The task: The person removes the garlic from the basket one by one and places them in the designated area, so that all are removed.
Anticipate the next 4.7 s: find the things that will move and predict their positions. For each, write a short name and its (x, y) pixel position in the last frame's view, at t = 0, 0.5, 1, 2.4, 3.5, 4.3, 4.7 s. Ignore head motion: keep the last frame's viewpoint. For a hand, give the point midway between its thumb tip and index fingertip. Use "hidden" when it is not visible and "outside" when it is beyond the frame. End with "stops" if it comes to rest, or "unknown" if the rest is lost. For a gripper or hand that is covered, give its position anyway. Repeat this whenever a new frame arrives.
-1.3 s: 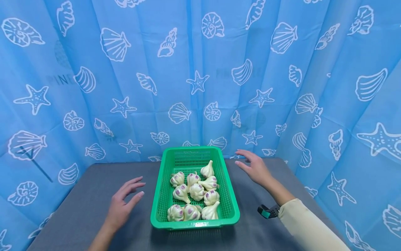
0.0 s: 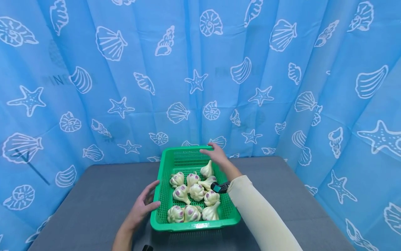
white garlic bulb: (207, 170) (207, 170) (201, 173) (204, 166) (223, 158) (235, 160) (237, 162)
right hand: (208, 147) (203, 160) (206, 171) (212, 162) (234, 158) (245, 163) (248, 166)

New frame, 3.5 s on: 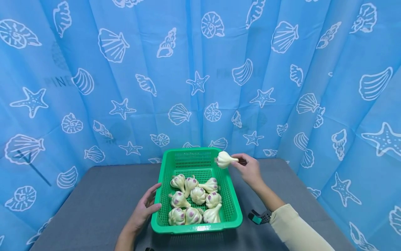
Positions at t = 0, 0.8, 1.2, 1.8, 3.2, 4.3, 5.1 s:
white garlic bulb: (224, 160) (237, 162) (239, 164) (238, 165) stops
right hand: (235, 160) (247, 165) (249, 168) (249, 169) (247, 175) (246, 178) (240, 164)

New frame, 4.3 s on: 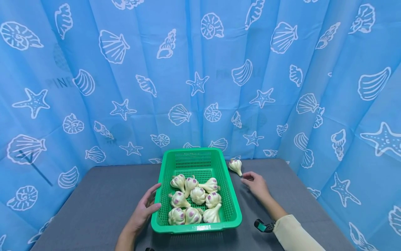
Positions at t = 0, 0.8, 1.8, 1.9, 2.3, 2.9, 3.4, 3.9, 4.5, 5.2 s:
right hand: (246, 178) (240, 164) (219, 154) (218, 154) (212, 154) (202, 161) (198, 168) (196, 171) (193, 175) (191, 181)

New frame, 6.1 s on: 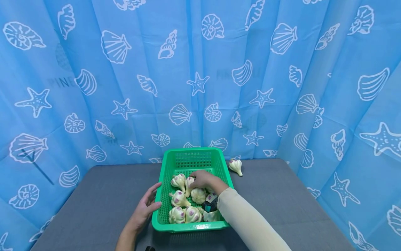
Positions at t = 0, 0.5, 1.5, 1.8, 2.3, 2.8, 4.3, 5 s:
white garlic bulb: (190, 183) (192, 180) (204, 165) (212, 161) (222, 160) (234, 160) (253, 169) (253, 169)
right hand: (192, 182) (194, 178) (207, 164) (215, 160) (226, 159) (238, 158) (259, 168) (259, 168)

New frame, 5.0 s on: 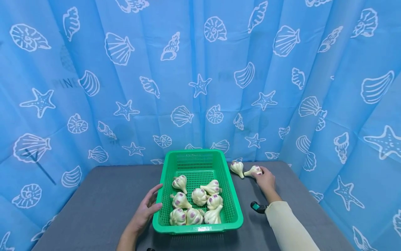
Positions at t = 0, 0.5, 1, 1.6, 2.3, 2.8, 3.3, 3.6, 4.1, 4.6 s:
right hand: (261, 171) (261, 170) (261, 169) (263, 171) (264, 172) (260, 171) (245, 163) (236, 160) (218, 162) (205, 167)

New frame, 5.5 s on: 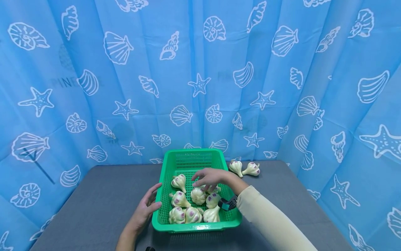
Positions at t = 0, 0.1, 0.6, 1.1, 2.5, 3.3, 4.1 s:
white garlic bulb: (198, 196) (198, 196) (198, 196) (196, 200) (202, 184) (210, 159) (235, 152)
right hand: (196, 183) (196, 183) (193, 191) (191, 200) (200, 180) (213, 155) (239, 147)

